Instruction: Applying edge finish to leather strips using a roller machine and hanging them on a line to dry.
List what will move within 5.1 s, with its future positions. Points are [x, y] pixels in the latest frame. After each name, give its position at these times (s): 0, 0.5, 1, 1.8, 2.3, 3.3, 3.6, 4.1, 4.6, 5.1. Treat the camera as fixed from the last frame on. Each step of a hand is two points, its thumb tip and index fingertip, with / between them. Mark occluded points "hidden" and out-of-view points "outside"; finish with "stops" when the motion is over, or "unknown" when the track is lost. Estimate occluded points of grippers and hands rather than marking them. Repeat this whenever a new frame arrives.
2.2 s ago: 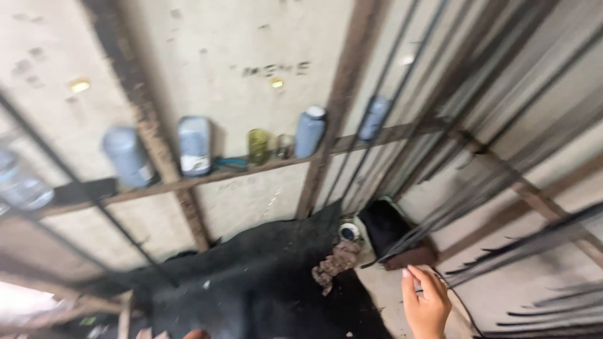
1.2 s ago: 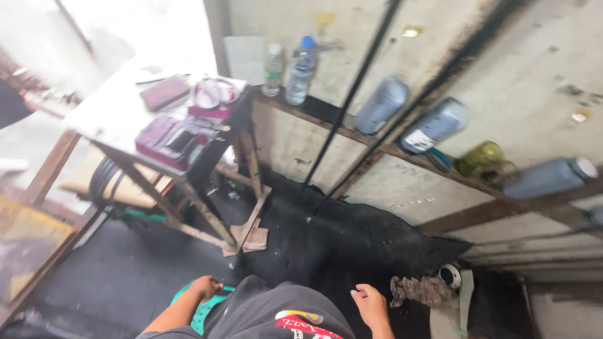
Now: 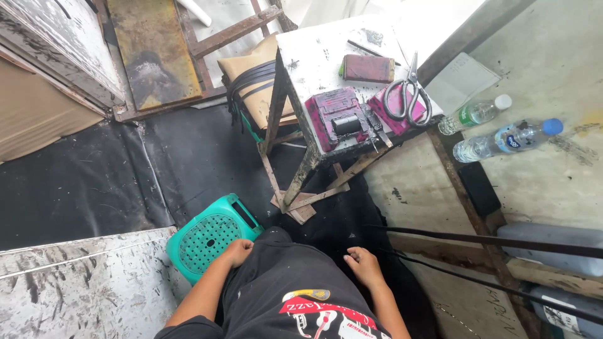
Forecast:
clear plastic bottle with green label: [473, 115] [473, 115] [473, 115] [472, 121] [470, 121] [398, 266] [397, 305] outside outside outside
white bottle cap: [503, 102] [503, 102] [503, 102] [494, 114] [494, 119] [433, 276] [440, 327] [463, 335] outside outside
left hand: [259, 244]/[251, 253] [264, 243]/[261, 251] [253, 214]/[252, 218] [207, 188]/[202, 190] [210, 218]/[210, 219] [385, 268]/[440, 258] [388, 296]/[477, 308] [450, 338]/outside outside outside/[528, 329]
right hand: [345, 257]/[347, 251] [349, 249]/[350, 243] [436, 155]/[446, 152] [470, 109]/[513, 110] [469, 111]/[498, 114] [402, 255]/[456, 271] [396, 292]/[446, 311] [398, 325]/outside outside outside

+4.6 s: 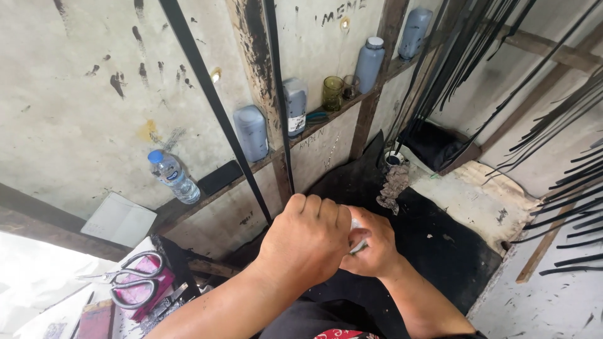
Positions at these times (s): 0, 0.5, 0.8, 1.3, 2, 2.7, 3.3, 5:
clear plastic bottle with green label: [358, 241] [360, 241] [385, 267] [401, 253] [404, 230] [347, 228] [334, 240] [154, 198]
white bottle cap: [313, 230] [307, 222] [286, 257] [287, 267] [295, 259] hidden hidden [140, 185]
left hand: [356, 227]/[329, 225] [329, 216]/[288, 228] [308, 249]/[265, 262] [313, 260]/[270, 270] [324, 254]/[279, 264] [339, 232]/[333, 201] [312, 238]/[329, 213] outside
right hand: [330, 247]/[345, 208] [337, 246]/[356, 212] [357, 310]/[398, 258] [370, 299]/[461, 313] [373, 280]/[456, 273] [330, 251]/[335, 201] [313, 252]/[309, 217] [138, 210]/[138, 177]

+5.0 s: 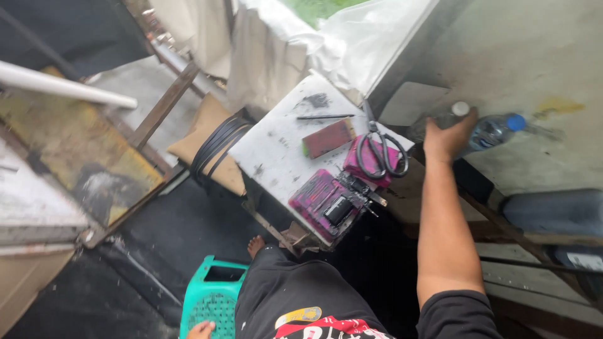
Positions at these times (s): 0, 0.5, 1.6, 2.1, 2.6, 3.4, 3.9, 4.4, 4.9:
clear plastic bottle with green label: [438, 121] [420, 112] stops
white bottle cap: [460, 109] [444, 98] stops
black leather strip: hidden hidden [222, 137] [222, 137] [222, 137] [216, 113] [214, 121] [213, 179] [197, 163]
left hand: [217, 316]/[209, 321] [230, 337]/[226, 336] [217, 202]/[215, 189] unknown
right hand: [431, 116]/[476, 108] [438, 136]/[466, 130] [355, 310]/[362, 308] [336, 303]/[343, 296] [327, 311]/[335, 305] [295, 306]/[301, 307] [301, 291]/[307, 288] [273, 242]/[264, 228] [278, 246]/[274, 244]

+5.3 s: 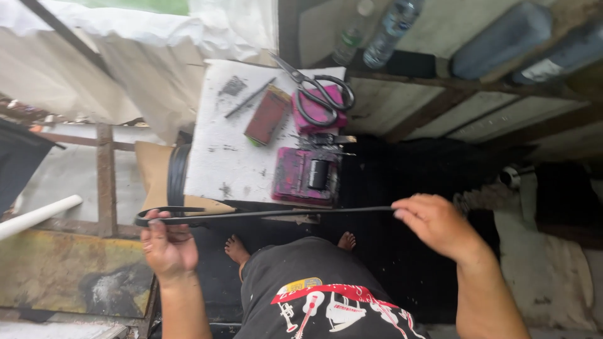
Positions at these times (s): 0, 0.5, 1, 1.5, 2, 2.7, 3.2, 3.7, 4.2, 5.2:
black leather strip: [250, 215] [280, 222] [295, 231] [314, 280] [298, 236] [224, 171] [271, 163] [263, 165] [259, 153] [225, 153]
left hand: [157, 223]/[157, 214] [138, 238]/[135, 231] [158, 246]/[165, 242] [314, 267]/[319, 248] [231, 240]/[235, 228] [191, 178]/[194, 176] [209, 172]/[207, 168] [215, 170]/[220, 163] [201, 168]/[198, 164] [188, 181]/[185, 163]
right hand: [398, 216]/[392, 209] [411, 213]/[411, 203] [385, 215]/[382, 208] [321, 255]/[317, 250] [393, 203]/[390, 195] [333, 166]/[332, 159] [330, 159]/[336, 154] [325, 163]/[326, 159] [324, 163]/[326, 160] [319, 160]/[312, 166]

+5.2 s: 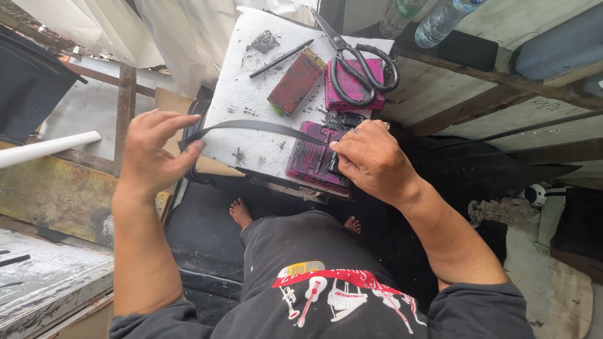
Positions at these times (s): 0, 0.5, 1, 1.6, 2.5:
black leather strip: [243, 124] [221, 137] [227, 136] [237, 134] [351, 158]
left hand: [201, 141]/[200, 121] [311, 147]/[321, 144] [322, 147]/[328, 149] [324, 146]/[332, 150] [331, 151]/[333, 154]
right hand: [344, 144]/[336, 150] [339, 148]/[335, 156] [349, 151]/[345, 160] [380, 158]/[377, 168] [469, 181]/[457, 188]

